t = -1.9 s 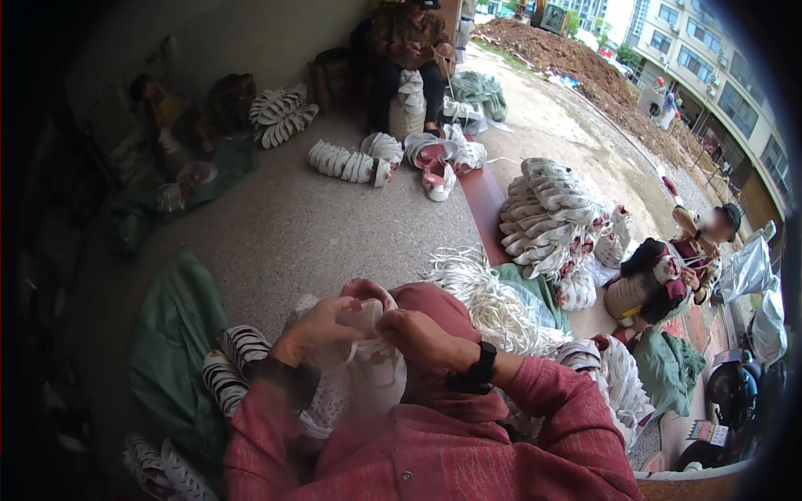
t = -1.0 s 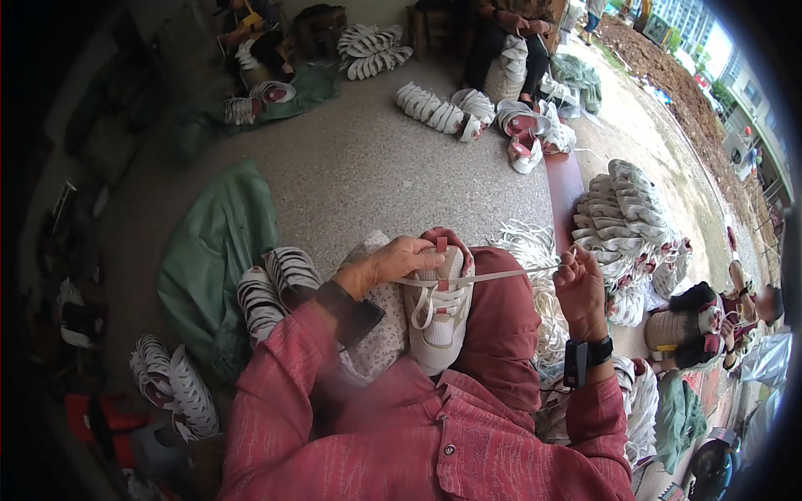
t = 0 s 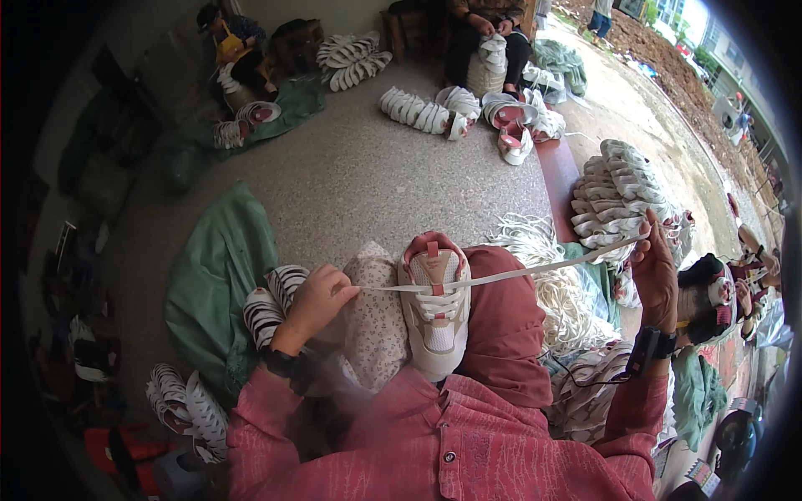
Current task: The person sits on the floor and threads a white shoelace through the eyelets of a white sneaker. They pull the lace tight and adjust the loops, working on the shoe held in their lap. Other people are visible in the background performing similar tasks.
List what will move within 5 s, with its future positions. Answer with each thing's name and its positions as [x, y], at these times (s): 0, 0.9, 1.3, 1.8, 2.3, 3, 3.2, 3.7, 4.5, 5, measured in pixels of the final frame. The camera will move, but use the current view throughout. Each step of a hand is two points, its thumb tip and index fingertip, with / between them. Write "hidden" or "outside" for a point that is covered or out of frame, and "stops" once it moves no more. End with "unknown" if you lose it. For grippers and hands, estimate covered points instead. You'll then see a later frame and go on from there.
white shoelace: [466, 284] [456, 292] [461, 294] [466, 295] [457, 292] [456, 292] [457, 289] [446, 292] [447, 293] [465, 290]
left hand: [356, 290]/[348, 290] [453, 280]/[453, 279] [453, 285]/[452, 283] [445, 287]/[446, 283] [446, 283]/[447, 282] [445, 285]/[447, 283] [446, 284]/[450, 282] [444, 285]/[445, 283] [439, 285]/[436, 283] [443, 273]/[441, 272]
right hand: [655, 231]/[647, 211] [471, 295]/[470, 301] [480, 287]/[476, 298] [472, 296]/[473, 294] [470, 301]/[470, 294] [469, 293]/[467, 290] [466, 292]/[467, 290] [462, 294]/[461, 292] [459, 286]/[461, 289] [467, 280]/[455, 264]

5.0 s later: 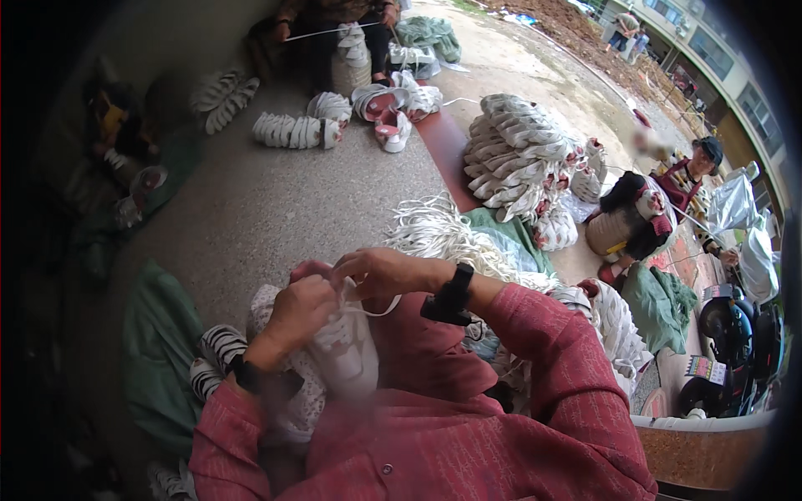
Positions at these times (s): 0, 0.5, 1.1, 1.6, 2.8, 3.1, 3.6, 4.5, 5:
white sneaker with pink lining: [342, 338] [333, 332] [337, 336] [339, 338] [343, 340] [345, 339] [345, 341] [328, 332] [322, 339]
white shoelace: [355, 309] [302, 307] [337, 327] [350, 322] [340, 323] [344, 315] [341, 317] [312, 324] [332, 324]
left hand: [329, 300]/[326, 299] [181, 298]/[178, 298] [331, 308]/[331, 300] [344, 310]/[339, 306] [338, 311]/[334, 301] [335, 311]/[333, 298] [328, 296]/[330, 292] [281, 346]/[300, 345] [311, 298]/[307, 281]
right hand: [352, 300]/[336, 288] [349, 285]/[335, 282] [355, 303]/[356, 304] [363, 300]/[360, 309] [343, 314]/[352, 301] [350, 311]/[357, 300] [352, 312]/[333, 276] [340, 287]/[346, 277] [363, 309]/[375, 308]

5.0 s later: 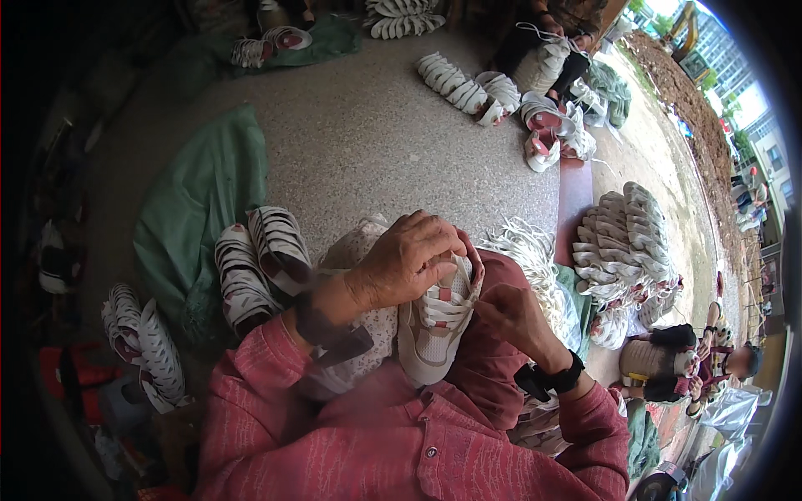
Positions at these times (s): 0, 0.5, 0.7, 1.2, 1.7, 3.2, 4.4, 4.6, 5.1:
white shoelace: [449, 303] [452, 300] [453, 301] [442, 294] [424, 289] [420, 292] [428, 296] [426, 296] [437, 290]
left hand: [451, 269]/[460, 252] [460, 277]/[464, 266] [463, 275]/[457, 264] [455, 251]/[440, 260] [378, 292]/[404, 304] [412, 286]/[408, 283] [411, 291]/[424, 271] [413, 288]/[409, 271] [423, 293]/[418, 278]
right hand: [478, 306]/[484, 311] [480, 302]/[476, 307] [490, 302]/[489, 306] [483, 265]/[476, 260] [459, 276]/[462, 263] [435, 322]/[434, 293] [469, 275]/[465, 265] [450, 282]/[442, 271] [477, 269]/[467, 258]

